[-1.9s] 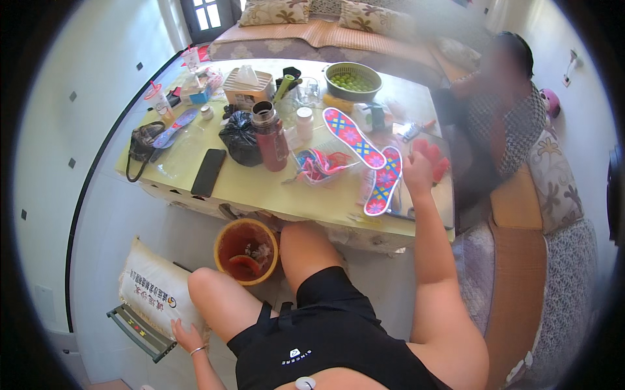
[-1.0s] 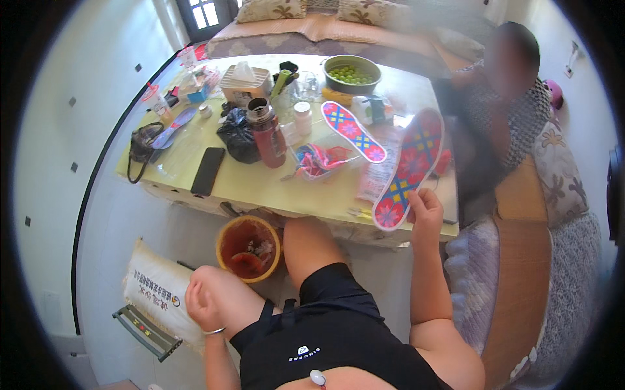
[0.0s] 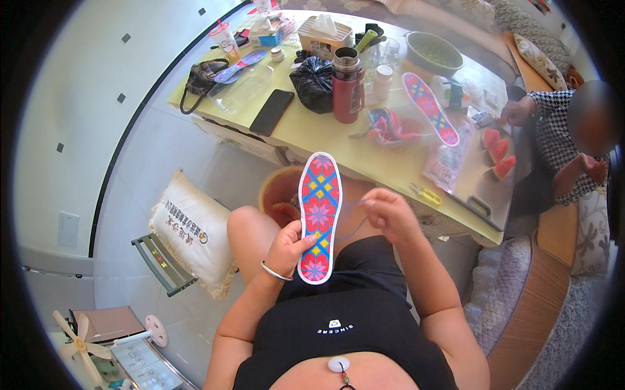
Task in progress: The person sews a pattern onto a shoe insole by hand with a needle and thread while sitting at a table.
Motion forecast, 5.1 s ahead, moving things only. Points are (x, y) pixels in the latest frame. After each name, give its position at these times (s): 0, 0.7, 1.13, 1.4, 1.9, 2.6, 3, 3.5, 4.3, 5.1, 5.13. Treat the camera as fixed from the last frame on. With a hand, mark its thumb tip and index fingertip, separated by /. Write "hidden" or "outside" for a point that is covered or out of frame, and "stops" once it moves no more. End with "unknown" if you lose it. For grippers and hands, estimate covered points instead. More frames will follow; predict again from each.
embroidered red floral insole: (319, 216) (249, 221) (276, 214) (307, 206) (298, 216) (296, 219) (295, 219) (293, 221) (294, 226) stops
needle with blue thread: (359, 204) (390, 200) (445, 193) (380, 206) (325, 228) (323, 231) (323, 231) (316, 228) (315, 235) stops
left hand: (317, 237)/(320, 225) (250, 241)/(251, 223) (280, 240)/(282, 211) (314, 233)/(313, 211) (304, 235)/(305, 218) (311, 240)/(312, 225) (311, 241)/(313, 227) (308, 239)/(307, 226) (308, 242)/(304, 225) (311, 242)/(309, 230) (310, 242)/(310, 230)
right hand: (368, 202)/(363, 202) (392, 208)/(397, 193) (455, 187)/(458, 174) (393, 205)/(389, 198) (323, 231)/(322, 227) (317, 234)/(318, 231) (317, 235)/(317, 236) (320, 229)/(318, 225) (315, 231)/(315, 234) (317, 239)/(315, 237) (317, 239)/(315, 237)

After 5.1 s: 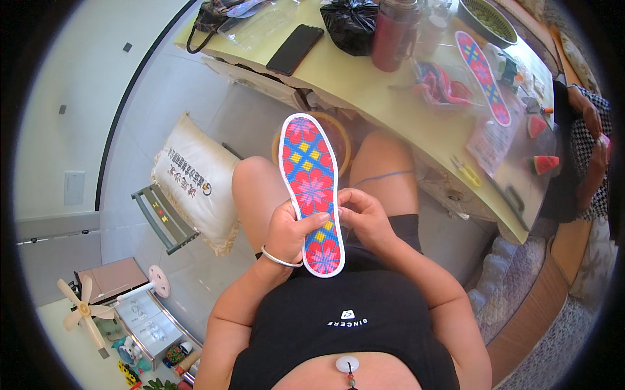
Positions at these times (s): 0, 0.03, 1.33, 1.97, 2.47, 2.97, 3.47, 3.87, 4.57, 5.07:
embroidered red floral insole: (311, 195) (311, 195) (311, 197) (302, 186) (204, 182) (194, 186) (258, 184) (265, 185) stops
needle with blue thread: (337, 207) (337, 207) (332, 211) (330, 200) (502, 202) (572, 202) (300, 204) stops
left hand: (327, 215)/(327, 198) (327, 215)/(327, 199) (325, 218)/(324, 205) (315, 206)/(315, 195) (218, 196)/(214, 189) (211, 196)/(206, 185) (275, 207)/(277, 195) (283, 211)/(283, 198) stops
right hand: (335, 210)/(332, 206) (335, 210)/(332, 207) (332, 212)/(335, 214) (346, 192)/(344, 191) unknown

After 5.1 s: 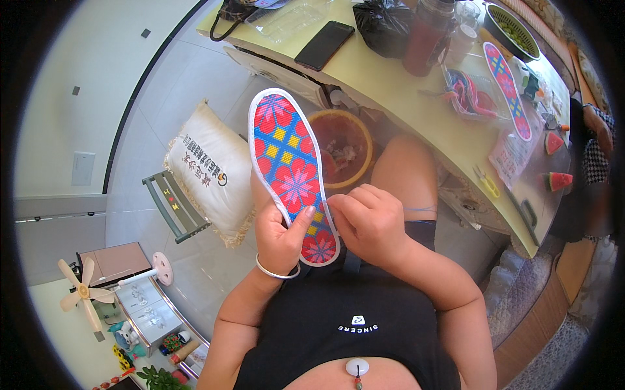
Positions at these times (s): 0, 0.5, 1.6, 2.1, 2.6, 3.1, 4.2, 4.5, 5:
embroidered red floral insole: (295, 178) (308, 178) (285, 169) (302, 172) (188, 178) (301, 172) (288, 166) (300, 168) (287, 165)
needle with blue thread: (325, 202) (324, 204) (358, 176) (354, 183) (543, 160) (321, 213) (330, 190) (327, 194) (361, 192)
left hand: (311, 206)/(312, 194) (317, 208)/(314, 197) (301, 203)/(300, 171) (310, 204)/(309, 171) (188, 185)/(198, 182) (290, 193)/(290, 186) (294, 188)/(286, 166) (303, 194)/(292, 176) (290, 179)/(287, 161)
right hand: (339, 209)/(339, 204) (335, 212)/(337, 209) (364, 159)/(360, 163) (366, 160)/(362, 164) (548, 163)/(546, 153) (317, 210)/(305, 198) (349, 195)/(344, 184) (330, 213)/(331, 209) (375, 197)/(371, 145)

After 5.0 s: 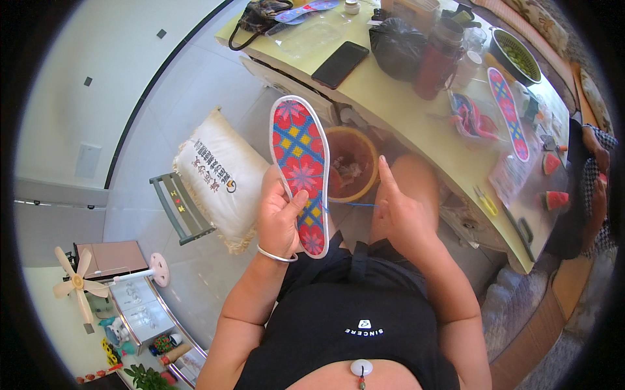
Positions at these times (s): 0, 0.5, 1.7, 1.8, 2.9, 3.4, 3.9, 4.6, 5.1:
embroidered red floral insole: (303, 175) (315, 184) (327, 174) (326, 174) (199, 178) (298, 190) (304, 190) (306, 190) (322, 193)
needle with blue thread: (369, 205) (379, 194) (348, 204) (344, 203) (555, 230) (333, 203) (311, 211) (310, 209) (348, 213)
left hand: (305, 189)/(303, 172) (314, 197)/(317, 186) (328, 197)/(323, 185) (326, 198)/(321, 186) (202, 178)/(205, 178) (285, 181)/(310, 199) (291, 189)/(315, 209) (295, 191)/(316, 207) (329, 211)/(325, 189)
right hand: (382, 210)/(381, 162) (386, 200)/(378, 189) (351, 208)/(359, 195) (348, 207)/(354, 201) (573, 241)/(575, 237) (353, 205)/(352, 197) (324, 220)/(323, 213) (319, 225)/(320, 213) (347, 215)/(345, 212)

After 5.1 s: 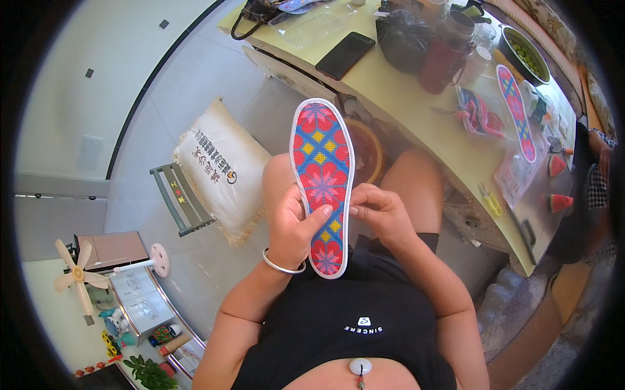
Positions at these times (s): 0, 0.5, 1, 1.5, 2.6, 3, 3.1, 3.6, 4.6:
embroidered red floral insole: (323, 187) (331, 190) (340, 196) (341, 198) (328, 193) (323, 191) (317, 189) (314, 183) (292, 192)
needle with blue thread: (350, 209) hidden hidden hidden (355, 213) (350, 219) (348, 218) (344, 197) (301, 215)
left hand: (330, 206)/(326, 183) (339, 215)/(333, 189) (347, 223)/(343, 193) (348, 224)/(343, 195) (338, 221)/(330, 192) (334, 218)/(325, 190) (331, 214)/(321, 187) (325, 204)/(322, 178) (275, 199)/(305, 201)
right hand: (348, 210)/(346, 208) (351, 215)/(347, 213) (356, 219)/(350, 216) (357, 221)/(350, 215) (360, 218)/(355, 209) (346, 218)/(345, 217) (348, 216)/(349, 219) (355, 211)/(353, 209) (316, 218)/(312, 214)

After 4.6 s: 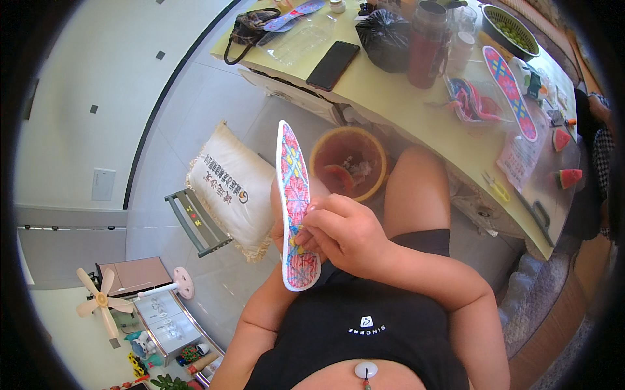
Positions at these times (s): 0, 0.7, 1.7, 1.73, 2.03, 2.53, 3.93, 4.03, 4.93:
embroidered red floral insole: (295, 205) (320, 196) (325, 183) (320, 181) (222, 181) (295, 180) (319, 178) (332, 179) (204, 187)
needle with blue thread: (302, 225) (348, 212) (351, 199) (357, 195) (583, 169) (376, 186) (341, 201) (338, 204) (505, 152)
left hand: (280, 213)/(309, 212) (327, 214)/(325, 189) (336, 213)/(335, 197) (333, 210)/(332, 195) (231, 199)/(226, 193) (314, 210)/(308, 192) (334, 214)/(326, 195) (333, 217)/(325, 196) (211, 202)/(217, 199)
right hand: (317, 227)/(311, 224) (345, 216)/(344, 215) (366, 204)/(363, 198) (373, 203)/(371, 197) (606, 181)/(608, 184) (392, 189)/(391, 181) (347, 210)/(346, 201) (344, 210)/(344, 200) (527, 147)/(528, 140)

